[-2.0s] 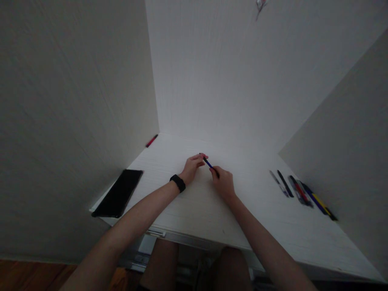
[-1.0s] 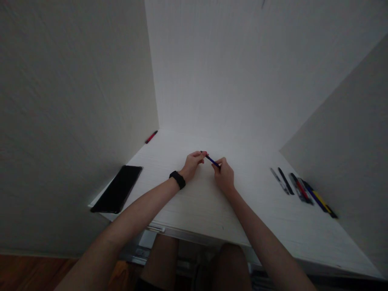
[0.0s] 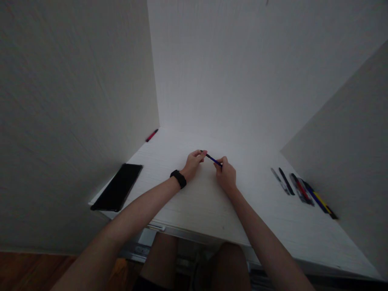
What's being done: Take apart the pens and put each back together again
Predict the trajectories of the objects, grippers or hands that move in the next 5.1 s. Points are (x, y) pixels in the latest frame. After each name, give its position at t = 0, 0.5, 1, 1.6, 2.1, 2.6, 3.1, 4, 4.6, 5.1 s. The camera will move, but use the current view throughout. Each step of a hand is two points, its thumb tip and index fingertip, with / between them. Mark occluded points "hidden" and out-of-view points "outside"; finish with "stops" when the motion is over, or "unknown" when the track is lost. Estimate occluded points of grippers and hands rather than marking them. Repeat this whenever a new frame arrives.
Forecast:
blue pen barrel: (216, 162) (219, 163) (219, 165) (221, 165) (218, 167) (221, 165) (221, 165) (214, 171) (217, 166) (215, 167)
black pen grip and tip: (207, 154) (203, 154) (198, 152) hidden hidden hidden hidden hidden hidden hidden
thin ink refill: hidden (212, 159) (210, 158) (213, 158) (211, 163) (213, 158) (213, 158) (196, 169) stops
black pen cap with clip: (221, 166) (222, 166) (222, 169) (224, 168) (221, 170) (224, 168) (224, 168) (217, 173) stops
left hand: (207, 150)/(206, 156) (203, 147)/(199, 156) (195, 143)/(196, 150) (195, 157)/(194, 157) (209, 159)/(207, 160) (197, 153)/(199, 156) (200, 160)/(201, 160) (200, 155)/(196, 159) (198, 150)/(197, 154) (211, 161)/(210, 162)
right hand: (216, 162)/(215, 162) (213, 160)/(216, 166) (214, 161)/(213, 164) (215, 160)/(215, 166) (211, 163)/(211, 167) (215, 160)/(215, 165) (215, 159)/(217, 168) (206, 170)/(207, 171) (212, 164)/(209, 161) (209, 166)/(206, 162)

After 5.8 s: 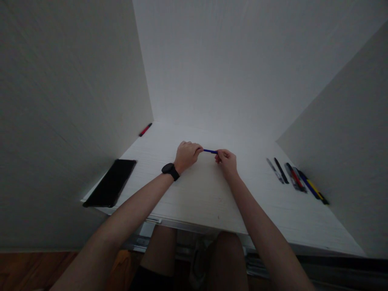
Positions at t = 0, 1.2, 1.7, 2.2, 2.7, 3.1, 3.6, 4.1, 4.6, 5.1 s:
blue pen barrel: (209, 151) (202, 155) (210, 153) (214, 156) (211, 154) (206, 157) stops
left hand: (203, 148)/(201, 151) (199, 147)/(201, 150) (205, 154)/(206, 153) (189, 146)/(197, 143) (182, 142)/(187, 138) (182, 141)/(186, 140) (176, 141)/(174, 146) (180, 142)/(173, 147) (179, 142)/(173, 146) (195, 144)/(191, 146)
right hand: (218, 149)/(216, 152) (220, 156)/(220, 158) (217, 149)/(216, 151) (221, 150)/(219, 152) (215, 154)/(214, 155) (208, 164)/(206, 164) (228, 151)/(227, 160) stops

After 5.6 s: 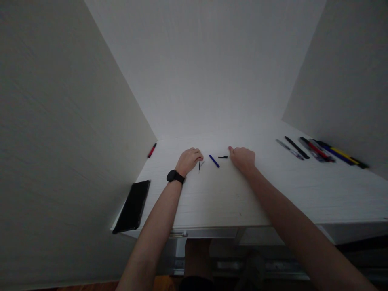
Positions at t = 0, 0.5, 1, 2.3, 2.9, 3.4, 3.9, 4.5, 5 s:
blue pen barrel: (214, 161) (214, 161) (214, 161) (214, 161) (213, 157) (212, 155) (210, 154) stops
left hand: (202, 158)/(202, 160) (202, 152)/(202, 153) (201, 149)/(202, 150) (205, 151)/(207, 152) (208, 149)/(207, 147) (201, 146)/(202, 146) (203, 147)/(203, 147) (205, 149)/(205, 149) (207, 150)/(207, 148)
right hand: (229, 147)/(234, 153) (209, 160)/(209, 161) (215, 151)/(212, 153) (211, 152)/(210, 153) (210, 153)/(210, 154) (215, 154)/(214, 156) (211, 154)/(210, 155) stops

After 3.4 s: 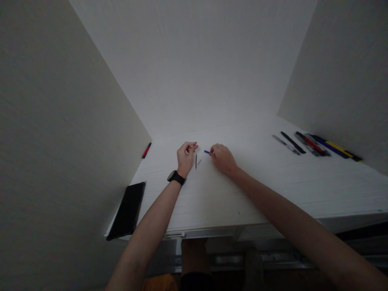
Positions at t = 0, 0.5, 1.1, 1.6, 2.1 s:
blue pen barrel: (209, 153) (206, 152) (205, 152) (204, 151) (194, 148)

